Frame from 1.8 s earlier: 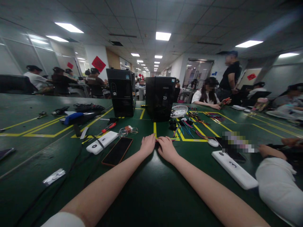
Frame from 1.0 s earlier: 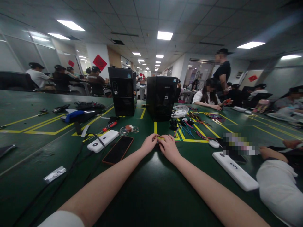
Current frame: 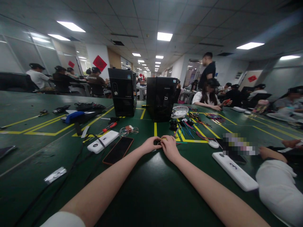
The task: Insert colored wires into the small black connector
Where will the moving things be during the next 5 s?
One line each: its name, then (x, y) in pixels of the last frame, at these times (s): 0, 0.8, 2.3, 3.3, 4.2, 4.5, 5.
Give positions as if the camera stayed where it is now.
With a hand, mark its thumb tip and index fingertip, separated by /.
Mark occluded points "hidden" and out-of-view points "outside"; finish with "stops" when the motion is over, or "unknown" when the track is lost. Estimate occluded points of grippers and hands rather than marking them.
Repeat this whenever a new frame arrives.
flat black connector block: hidden hidden (164, 146) hidden (160, 140) (161, 142) (162, 144)
left hand: (161, 147)/(162, 141) (160, 144)/(161, 139) (161, 146)/(161, 140) (162, 149)/(162, 138) (159, 143)/(158, 135) stops
right hand: (162, 143)/(160, 143) (163, 146)/(160, 145) (167, 140)/(167, 142) (163, 143)/(161, 142) (158, 150)/(157, 151) (163, 154)/(161, 150) (167, 155)/(164, 153)

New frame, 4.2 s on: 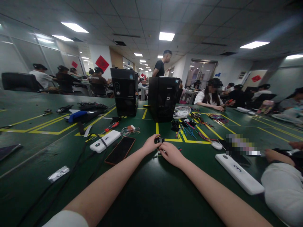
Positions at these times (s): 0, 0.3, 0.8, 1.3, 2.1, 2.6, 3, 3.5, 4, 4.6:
flat black connector block: (162, 141) (163, 143) (164, 144) (164, 145) (196, 147) (201, 148) stops
left hand: (161, 144)/(161, 135) (162, 145)/(162, 136) (162, 145)/(162, 136) (161, 144)/(161, 135) (164, 148)/(165, 138) (164, 147)/(166, 140) (164, 147)/(165, 142) stops
right hand: (160, 151)/(159, 151) (166, 155)/(163, 151) (169, 155)/(166, 154) (171, 146)/(169, 144) (197, 151)/(200, 151) (202, 140)/(201, 140) (202, 141)/(199, 139) (204, 144)/(201, 141) (204, 148)/(199, 144) (206, 142)/(206, 140)

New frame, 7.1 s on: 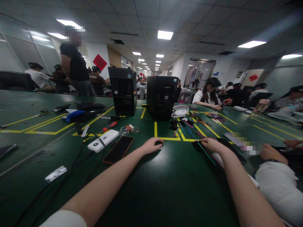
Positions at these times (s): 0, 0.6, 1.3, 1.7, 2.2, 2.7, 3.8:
flat black connector block: (199, 146) (189, 145) hidden hidden (160, 145) stops
green wire: (207, 154) (194, 150) (178, 146) (179, 146) (179, 147) hidden hidden
red wire: (212, 157) (197, 150) (178, 142) (179, 143) (179, 144) (180, 144) hidden
left hand: (162, 145)/(164, 143) (162, 145)/(164, 142) (156, 137)/(159, 137) (158, 138)/(160, 140) (158, 138)/(159, 142) (158, 138)/(159, 139) (159, 139)/(162, 135)
right hand: (202, 143)/(199, 142) (185, 148)/(188, 139) (159, 148)/(157, 138) (161, 149)/(157, 142) (163, 147)/(158, 141) (160, 147)/(160, 141) (163, 146)/(161, 142)

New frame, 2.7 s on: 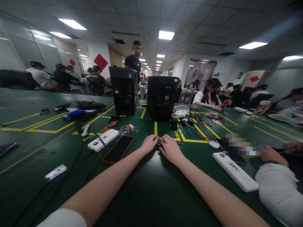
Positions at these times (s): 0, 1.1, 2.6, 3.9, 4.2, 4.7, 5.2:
left hand: (158, 138)/(159, 139) (158, 139)/(162, 135) (157, 137)/(161, 135) (158, 139)/(162, 137) (158, 139)/(163, 137) (160, 145)/(164, 138) (160, 146)/(161, 140)

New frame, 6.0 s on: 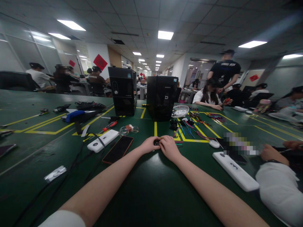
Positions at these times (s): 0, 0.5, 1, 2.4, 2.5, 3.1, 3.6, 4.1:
green wire: hidden hidden hidden (179, 150) (177, 150) (163, 154) stops
right hand: (161, 144)/(159, 144) (161, 143)/(159, 143) (163, 142)/(161, 142) (163, 142)/(162, 143) (163, 142)/(162, 143) (166, 137)/(166, 137) (160, 151)/(159, 151) (166, 143)/(164, 142)

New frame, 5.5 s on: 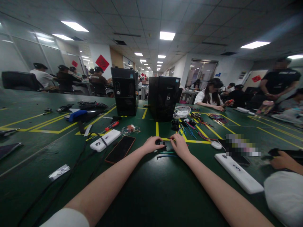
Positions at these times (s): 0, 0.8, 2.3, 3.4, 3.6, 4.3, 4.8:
flat black connector block: (164, 146) (163, 143) (167, 144) (200, 149) stops
green wire: (166, 156) (162, 157) (187, 152) hidden hidden hidden hidden
right hand: (171, 139)/(170, 140) (167, 157)/(166, 154) (167, 145)/(168, 141) (199, 144)/(203, 145) (206, 141)/(204, 142) (202, 143)/(199, 142) (200, 146)/(198, 147)

